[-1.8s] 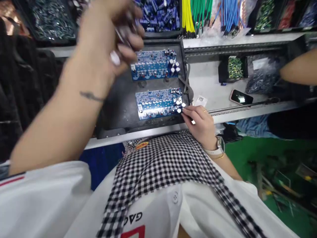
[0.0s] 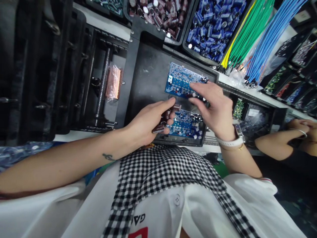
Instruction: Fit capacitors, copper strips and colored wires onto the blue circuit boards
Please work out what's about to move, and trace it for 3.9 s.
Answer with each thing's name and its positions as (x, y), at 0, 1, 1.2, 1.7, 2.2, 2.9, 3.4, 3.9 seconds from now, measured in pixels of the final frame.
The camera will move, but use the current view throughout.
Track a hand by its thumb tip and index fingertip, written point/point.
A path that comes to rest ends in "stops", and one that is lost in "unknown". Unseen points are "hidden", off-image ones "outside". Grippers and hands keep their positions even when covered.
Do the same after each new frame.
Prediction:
handful of brown capacitors: (165, 119) (156, 118) (156, 119) (154, 119) (162, 147) (166, 162) (160, 160) (158, 158)
brown capacitor: (175, 108) (182, 91) stops
brown capacitor: hidden (165, 105) (171, 88) stops
brown capacitor: hidden hidden hidden hidden (180, 120) (185, 132) hidden hidden
brown capacitor: hidden hidden hidden hidden hidden (177, 152) (175, 133) (171, 133)
left hand: (177, 99)/(176, 110) (165, 101)/(172, 103) (166, 99)/(171, 101) (158, 101)/(164, 108) (173, 124)/(178, 132) (175, 151)/(179, 160) (166, 156)/(173, 155) (165, 155)/(169, 157)
right hand: (193, 102)/(187, 91) (173, 101)/(170, 89) (173, 92)/(167, 90) (172, 89)/(167, 88) (182, 127)/(178, 119) (187, 142)/(179, 135) (178, 137)/(173, 133) (177, 140)/(167, 134)

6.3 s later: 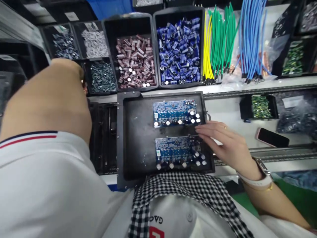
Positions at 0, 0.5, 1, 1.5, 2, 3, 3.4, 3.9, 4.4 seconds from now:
bunch of copper strips: hidden hidden outside (155, 116) (141, 111) (137, 121) (142, 124) (140, 130) (147, 142)
copper strip: hidden hidden hidden (176, 118) (159, 136) (170, 115) hidden hidden hidden
copper strip: hidden hidden hidden hidden (159, 109) (155, 124) (168, 116) hidden hidden
copper strip: hidden hidden hidden hidden hidden hidden (149, 129) (151, 137) (169, 151)
right hand: (203, 138)/(196, 134) (212, 136)/(207, 130) (192, 101)/(187, 93) (176, 119)/(177, 118) (164, 136)/(165, 135) (167, 121)/(163, 117) (170, 117)/(166, 119) (163, 130)/(160, 128) (174, 152)/(167, 150)

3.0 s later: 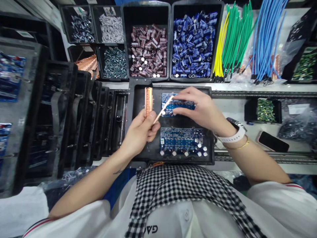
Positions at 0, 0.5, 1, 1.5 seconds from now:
bunch of copper strips: (149, 103) (151, 109) (150, 113) (154, 126)
copper strip: (164, 108) (176, 105) hidden hidden
copper strip: hidden (157, 115) (160, 120) (173, 139)
left hand: (162, 112)/(155, 120) (156, 117)/(155, 122) (159, 123)/(155, 129) (157, 136)/(156, 139)
right hand: (175, 108)/(172, 104) (178, 106)/(173, 108) (171, 116)/(168, 115) (177, 140)/(170, 138)

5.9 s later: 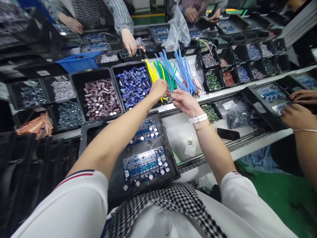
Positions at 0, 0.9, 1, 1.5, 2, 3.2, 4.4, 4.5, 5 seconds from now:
yellow wire: (153, 74) (121, 87) (111, 103) (89, 126) (88, 115) (118, 137) (106, 133) (106, 134) (108, 136)
green wire: (162, 74) (135, 95) (126, 108) (123, 137) (109, 143) (117, 149) (105, 147) stops
blue wire: hidden (163, 80) (164, 80) (104, 133) (99, 128) (132, 139) (139, 156) (132, 171) (106, 157)
left hand: (164, 84)/(169, 88) (116, 115)/(115, 122) (107, 132)/(108, 138) (96, 164)/(97, 162) (92, 153)/(96, 150) (106, 161)/(110, 164) (95, 158)/(101, 167) (98, 159)/(104, 166) (106, 161)/(112, 166)
right hand: (169, 94)/(175, 95) (174, 92)/(177, 89) (176, 90)/(178, 89) (148, 115)/(142, 103) (118, 137)/(125, 139) (128, 128)/(136, 131) (140, 145)/(139, 153) (126, 164)/(127, 174) (107, 140)/(106, 145)

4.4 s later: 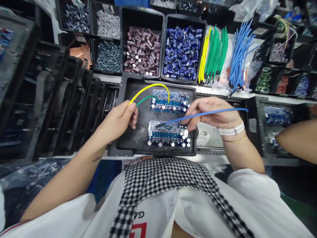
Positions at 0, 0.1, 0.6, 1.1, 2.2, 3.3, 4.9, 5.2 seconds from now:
yellow wire: (151, 85) (152, 85) (155, 88) (151, 88) (148, 105) (140, 111) stops
green wire: (146, 99) (146, 100) (146, 100) (145, 101) hidden (138, 116) stops
blue wire: (203, 114) (194, 124) (158, 103) (156, 105) (167, 101) (140, 120) stops
yellow wire: hidden hidden hidden hidden hidden hidden (232, 16) (248, 9)
green wire: hidden hidden hidden hidden hidden hidden (234, 26) (245, 24)
blue wire: hidden hidden hidden hidden hidden hidden (249, 48) (276, 25)
left hand: (136, 105)/(137, 116) (139, 106)/(140, 115) (146, 111)/(148, 119) (138, 110)/(134, 120) (137, 123)/(138, 119) (144, 102)/(145, 88) (207, 50)/(206, 59) (218, 58)/(213, 67)
right hand: (197, 106)/(185, 115) (179, 119)/(170, 128) (158, 91)/(151, 95) (213, 73)/(216, 67) (172, 103)/(176, 105) (208, 70)/(208, 69) (237, 70)/(235, 71) (219, 69)/(220, 72)

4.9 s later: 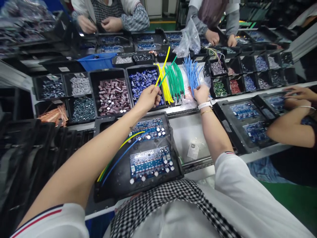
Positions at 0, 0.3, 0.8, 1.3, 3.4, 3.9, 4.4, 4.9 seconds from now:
yellow wire: (163, 66) (166, 64) (137, 143) (116, 134) (130, 144) (132, 146) (135, 147) (136, 153)
green wire: (167, 71) (170, 71) (141, 142) (124, 155) (126, 160) (133, 154) (132, 150) (130, 158)
blue wire: (194, 73) (191, 66) (149, 138) (139, 146) (137, 180) (138, 170) (139, 170) (144, 175)
left hand: (158, 88)/(160, 93) (165, 93)/(165, 99) (123, 155)/(123, 164) (105, 151)/(106, 160) (118, 151)/(116, 150) (127, 145)/(116, 148) (119, 139)/(126, 139) (124, 140)/(128, 142)
right hand: (194, 88)/(193, 89) (170, 98)/(174, 98) (156, 135)/(156, 125) (140, 160)/(140, 153) (149, 153)/(155, 145) (147, 165)/(148, 166) (149, 163)/(148, 163) (143, 173)/(144, 170)

